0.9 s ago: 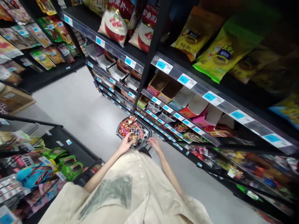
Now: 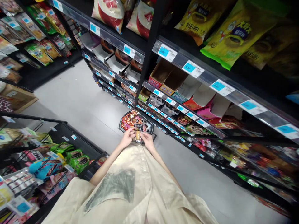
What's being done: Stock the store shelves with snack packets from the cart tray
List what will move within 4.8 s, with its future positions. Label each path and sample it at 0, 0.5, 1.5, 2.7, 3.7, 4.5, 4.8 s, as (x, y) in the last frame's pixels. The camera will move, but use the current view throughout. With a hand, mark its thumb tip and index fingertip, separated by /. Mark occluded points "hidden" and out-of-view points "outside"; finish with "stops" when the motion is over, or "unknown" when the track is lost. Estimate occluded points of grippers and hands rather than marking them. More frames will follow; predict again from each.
left hand: (137, 135)/(137, 128) (137, 134)/(138, 128) (138, 132)/(139, 131) (142, 138)/(141, 133) (140, 138)/(139, 135) (141, 138)/(140, 130) (138, 133)/(139, 132)
right hand: (140, 134)/(139, 135) (141, 133)/(140, 135) (142, 132)/(141, 132) (143, 133)/(144, 131) (140, 134)/(143, 135) (143, 133)/(141, 131) (141, 133)/(141, 130)

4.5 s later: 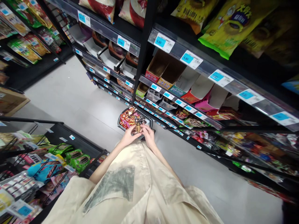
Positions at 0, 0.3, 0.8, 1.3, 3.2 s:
clear and black snack packets: (138, 128) (135, 125) (142, 131) (146, 131) hidden
left hand: (141, 133)/(139, 126) (137, 129)/(138, 128) (140, 135)/(141, 135) (142, 133)/(142, 131) (139, 138)/(139, 138)
right hand: (143, 129)/(140, 127) (140, 128)/(140, 126) (142, 131)/(142, 127) (150, 130)/(151, 126) unknown

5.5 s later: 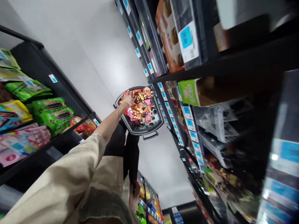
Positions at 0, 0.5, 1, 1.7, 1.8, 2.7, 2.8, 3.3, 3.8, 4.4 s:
dark red snack packet: hidden (138, 99) (122, 147) (174, 215) outside outside outside outside outside outside
left hand: (136, 97)/(133, 94) (138, 96)/(139, 96) (125, 146)/(128, 149) (170, 220)/(174, 207) outside/(179, 208) outside outside outside outside outside

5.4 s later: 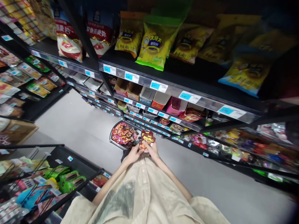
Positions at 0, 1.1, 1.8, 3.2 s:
dark red snack packet: (147, 141) (150, 152) (149, 146) hidden
left hand: (145, 149)/(145, 145) (145, 146)/(142, 147) (141, 140)/(142, 141) (165, 126)/(159, 120)
right hand: (144, 141)/(146, 137) (151, 152)/(151, 147) (146, 147)/(149, 142) unknown

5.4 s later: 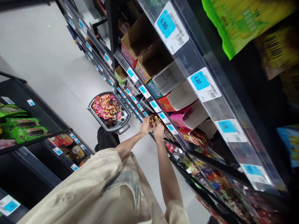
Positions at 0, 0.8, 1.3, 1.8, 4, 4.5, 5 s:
dark red snack packet with yellow lettering: hidden hidden hidden hidden (96, 114) (77, 121) (100, 133)
left hand: (153, 126)/(152, 117) (159, 124)/(157, 114) (107, 140)/(107, 137) (90, 141)/(89, 142) (82, 128)/(90, 120) (78, 120)/(85, 118) (93, 140)/(98, 135)

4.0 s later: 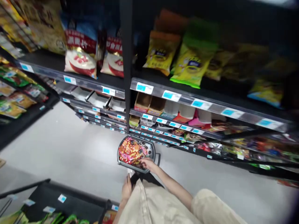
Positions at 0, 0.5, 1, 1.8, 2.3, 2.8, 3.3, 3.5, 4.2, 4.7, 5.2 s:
dark red snack packet with yellow lettering: (139, 163) (135, 180) (160, 175) (235, 219) (226, 203) (216, 163) (205, 154) (205, 154) (203, 146) (186, 137) hidden
left hand: (133, 186)/(133, 173) (132, 178)/(135, 173) (162, 185)/(159, 179) outside/(230, 222) (225, 209)/(212, 193) (186, 147)/(187, 141) unknown
right hand: (140, 163)/(141, 162) (144, 182)/(144, 180) unknown

